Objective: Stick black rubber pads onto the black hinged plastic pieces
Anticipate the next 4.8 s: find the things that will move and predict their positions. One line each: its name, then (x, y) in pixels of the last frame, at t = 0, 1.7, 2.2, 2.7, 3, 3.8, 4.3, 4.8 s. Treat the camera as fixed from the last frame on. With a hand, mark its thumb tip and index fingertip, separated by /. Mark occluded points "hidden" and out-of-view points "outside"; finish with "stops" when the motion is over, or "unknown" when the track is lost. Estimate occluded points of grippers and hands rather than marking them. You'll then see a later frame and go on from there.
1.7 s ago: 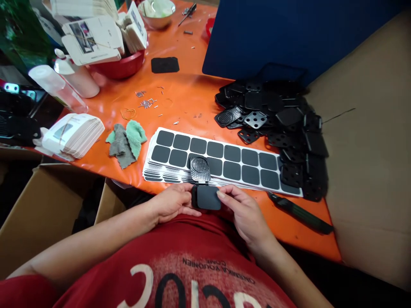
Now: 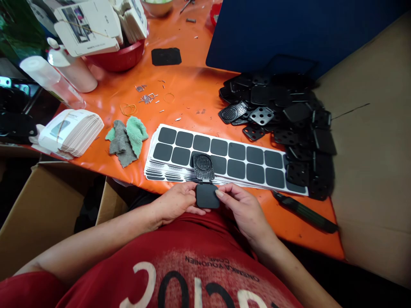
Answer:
black rubber pad: (207, 196) (185, 193) hidden hidden hidden hidden hidden hidden
black hinged plastic piece: (205, 181) (190, 177) hidden hidden hidden hidden hidden hidden
black hinged plastic piece: hidden hidden hidden (259, 125) (239, 146) (239, 169) (256, 165) (259, 169)
left hand: (203, 199)/(211, 193) (196, 187)/(187, 182) unknown
right hand: (217, 190)/(218, 195) (207, 195)/(203, 201) (281, 139)/(279, 133) (272, 119)/(263, 109) (252, 158)/(237, 147) (249, 189)/(239, 177) (267, 186)/(253, 172) (207, 179)/(201, 165)

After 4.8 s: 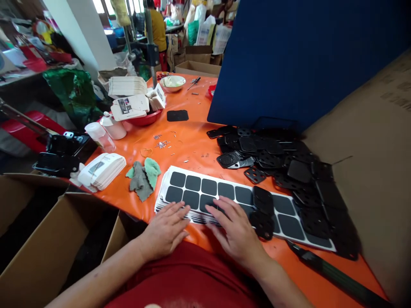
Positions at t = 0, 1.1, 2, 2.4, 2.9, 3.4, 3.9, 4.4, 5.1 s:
white sheet of black pads: (234, 202) (229, 198) (231, 200) (247, 202) (247, 206) (245, 209) (239, 207) (240, 208) (243, 209)
black rubber pad: (174, 194) (178, 185) (182, 191) (185, 194) (190, 200) (195, 206) (185, 207) (192, 216) (195, 215)
black rubber pad: (178, 179) (179, 174) (186, 173) (187, 175) (190, 179) (192, 183) (186, 185) (189, 191) (190, 196)
left hand: (186, 232)/(192, 220) (171, 178)/(174, 181) (187, 193)/(182, 191) (183, 195)/(175, 181) (203, 201)/(193, 209) (191, 199)/(186, 203) (182, 202)/(183, 195) (196, 202)/(194, 193) (197, 198)/(196, 198)
right hand: (213, 221)/(207, 206) (198, 203)/(196, 191) (201, 194)/(199, 196) (212, 189)/(206, 189) (206, 215)/(195, 196) (206, 215)/(199, 199) (197, 209)/(194, 195) (194, 208)/(199, 201) (202, 213)/(199, 210)

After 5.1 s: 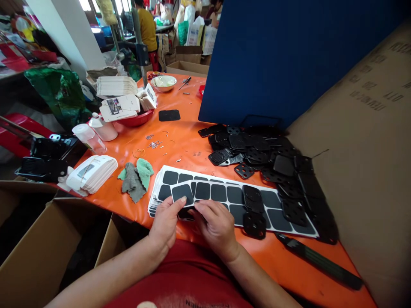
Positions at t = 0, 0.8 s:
black rubber pad: (187, 213) (202, 226)
black rubber pad: (182, 194) (174, 193)
right hand: (194, 210)/(191, 208) (200, 235)/(192, 233)

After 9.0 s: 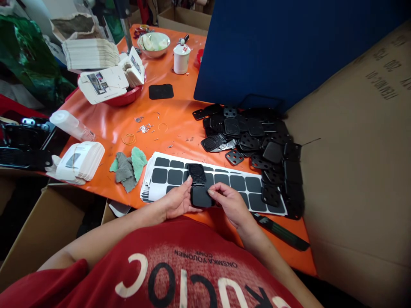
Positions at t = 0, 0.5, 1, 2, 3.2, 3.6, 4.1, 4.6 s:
white sheet of black pads: (215, 187) (215, 187) (215, 187) (215, 187) (215, 187) (213, 189) (232, 189) (235, 191)
black rubber pad: (159, 175) (159, 175) (159, 175) (159, 175) (159, 175) (162, 173) (198, 167) (210, 173)
left hand: (190, 177)/(208, 188) (190, 177)/(207, 186) (196, 185)/(204, 190) unknown
right hand: (208, 190)/(211, 194) (206, 190)/(210, 193) (206, 190)/(208, 194) (242, 157)/(236, 152) (201, 189)/(202, 174) (201, 189)/(203, 174) (206, 186)/(205, 173) (213, 180)/(202, 176)

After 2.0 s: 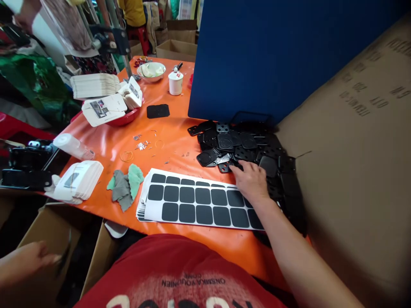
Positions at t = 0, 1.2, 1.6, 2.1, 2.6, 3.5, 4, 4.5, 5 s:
white sheet of black pads: (205, 205) (205, 205) (209, 206) (226, 205) (228, 207) (226, 209) (218, 208) stops
black rubber pad: (155, 192) (155, 192) (157, 190) (192, 183) (205, 190) (216, 199) (228, 200) (243, 190) (221, 172)
black hinged plastic piece: (207, 157) (207, 157) (207, 157) (207, 157) (207, 157) (207, 157) (207, 157) (209, 157) (211, 198)
right hand: (237, 172)/(231, 167) (197, 206)/(197, 190) (197, 206)/(198, 191) (201, 203)/(200, 189) (207, 197)/(196, 193) (221, 204)/(210, 203) (242, 198)/(238, 194) (254, 206)/(253, 199) (214, 204)/(225, 177)

